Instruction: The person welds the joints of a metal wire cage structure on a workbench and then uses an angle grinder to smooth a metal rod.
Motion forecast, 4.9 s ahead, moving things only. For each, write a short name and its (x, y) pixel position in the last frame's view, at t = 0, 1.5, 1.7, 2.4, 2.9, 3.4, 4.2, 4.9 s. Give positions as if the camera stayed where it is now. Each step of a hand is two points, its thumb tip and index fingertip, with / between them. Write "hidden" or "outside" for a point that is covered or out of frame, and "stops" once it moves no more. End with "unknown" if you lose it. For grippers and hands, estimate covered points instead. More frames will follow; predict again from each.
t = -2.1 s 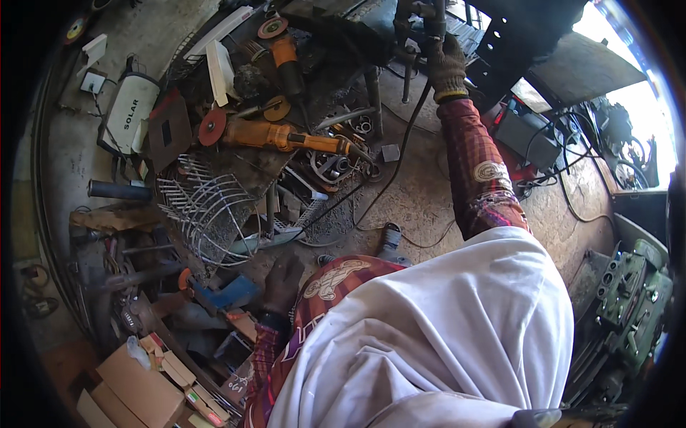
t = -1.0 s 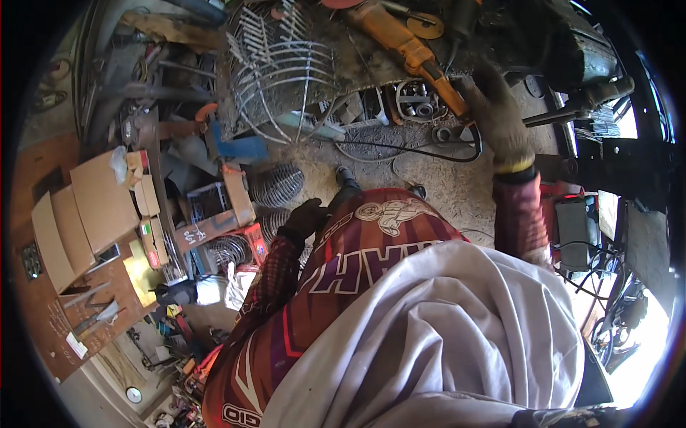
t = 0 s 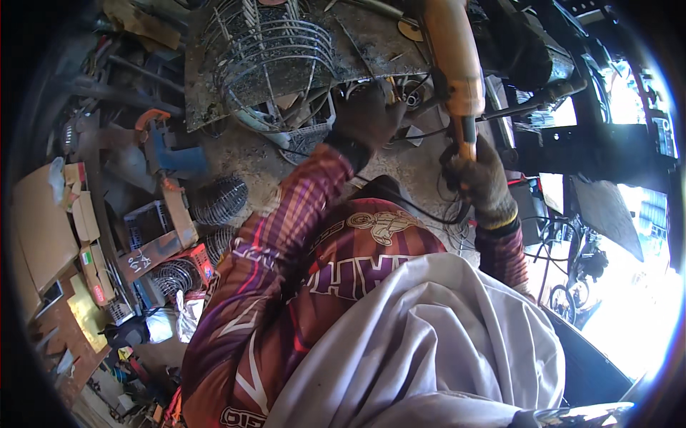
large orange angle grinder with red disc: (454, 64) (407, 118) (408, 120) (400, 115) (396, 114) (395, 115) (393, 113) (388, 112)
left hand: (398, 108)/(385, 94) (450, 141)/(438, 125) (448, 143)/(441, 129) (444, 142)/(434, 125) (439, 140)/(432, 125) (437, 141)/(432, 126) (434, 138)/(430, 125) (429, 139)/(426, 127)
right hand: (452, 158)/(448, 137) (456, 198)/(452, 157) (455, 201)/(461, 158) (450, 198)/(453, 153) (445, 197)/(451, 145) (445, 193)/(456, 146) (441, 192)/(454, 146) (442, 191)/(442, 143)

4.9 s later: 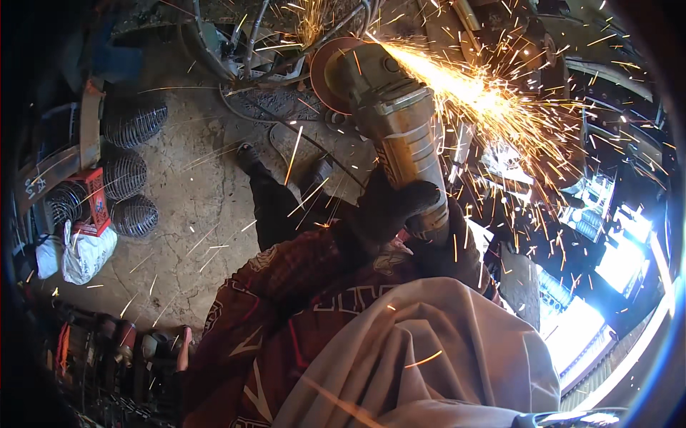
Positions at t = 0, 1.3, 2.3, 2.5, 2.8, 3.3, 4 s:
large orange angle grinder with red disc: (401, 131) (447, 185) (212, 190) (194, 172) (183, 163) stops
left hand: (430, 191)/(428, 168) (440, 284)/(458, 217) (191, 289)/(225, 249) (158, 264)/(201, 228) (133, 250)/(170, 216) (125, 242)/(167, 207) (133, 245)/(168, 208)
right hand: (404, 241)/(428, 186) (376, 286)/(407, 245) (199, 313)/(236, 269) (156, 297)/(215, 250) (137, 288)/(199, 243) (136, 286)/(198, 242) (131, 290)/(199, 248)

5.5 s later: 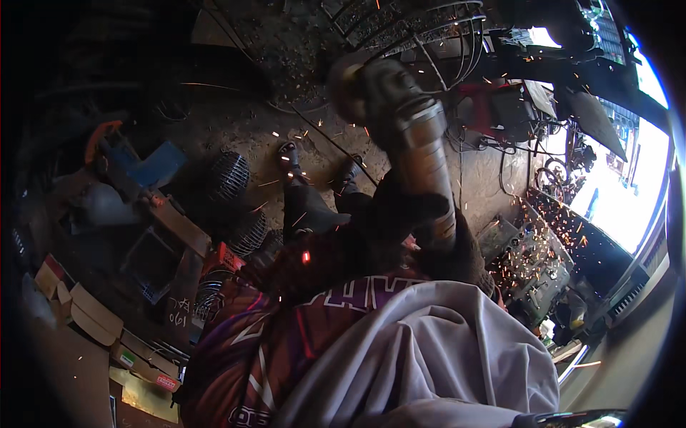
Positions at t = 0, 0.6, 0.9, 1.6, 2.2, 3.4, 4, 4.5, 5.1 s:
large orange angle grinder with red disc: (414, 144) (468, 146) (544, 135) (511, 27) outside outside stops
left hand: (440, 219)/(437, 182) (475, 217)/(466, 164) (528, 185)/(520, 138) (436, 117)/(418, 94) (323, 226)/(321, 219) (319, 214)/(317, 210) (315, 216)/(314, 209) (285, 190)/(287, 182) (290, 192)/(283, 192)
right hand: (416, 256)/(435, 198) (432, 243)/(457, 198) (487, 226)/(474, 179) (497, 99)/(490, 89) (480, 62)/(470, 56) (482, 49)/(465, 48) (474, 73)/(461, 70) (434, 147)/(435, 150) (459, 104)/(456, 105)

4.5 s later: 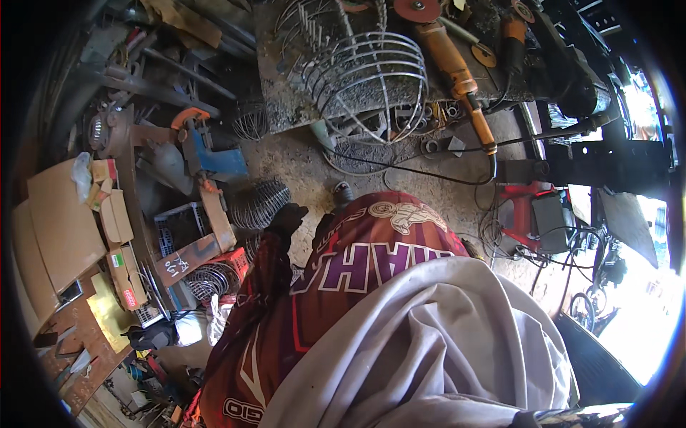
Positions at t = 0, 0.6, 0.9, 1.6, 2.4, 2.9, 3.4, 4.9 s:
curved metal rod: hidden hidden hidden outside outside outside outside (374, 96)
left hand: (301, 220)/(304, 213) (305, 224)/(300, 223) (296, 225)/(298, 218) (255, 37)/(252, 32) (295, 18)/(291, 12) (287, 13)/(287, 9) (245, 23)/(250, 19) (307, 133)/(316, 129)
right hand: (450, 236)/(452, 241) (463, 185)/(462, 186) (515, 177)/(510, 178) (490, 187)/(484, 188) (455, 239)/(454, 244) (450, 234)/(448, 239) (457, 221)/(453, 226) (434, 121)/(437, 107)

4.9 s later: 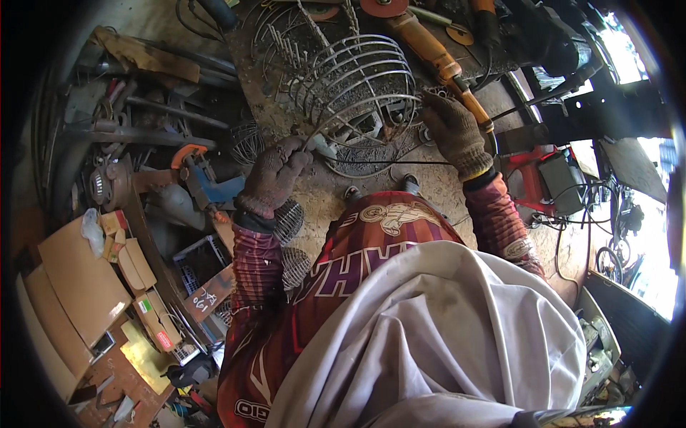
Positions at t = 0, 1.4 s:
curved metal rod: (359, 104) (368, 90)
left hand: (304, 155)/(312, 148) (308, 147)/(304, 135)
right hand: (424, 113)/(424, 98) (453, 103)/(456, 96)

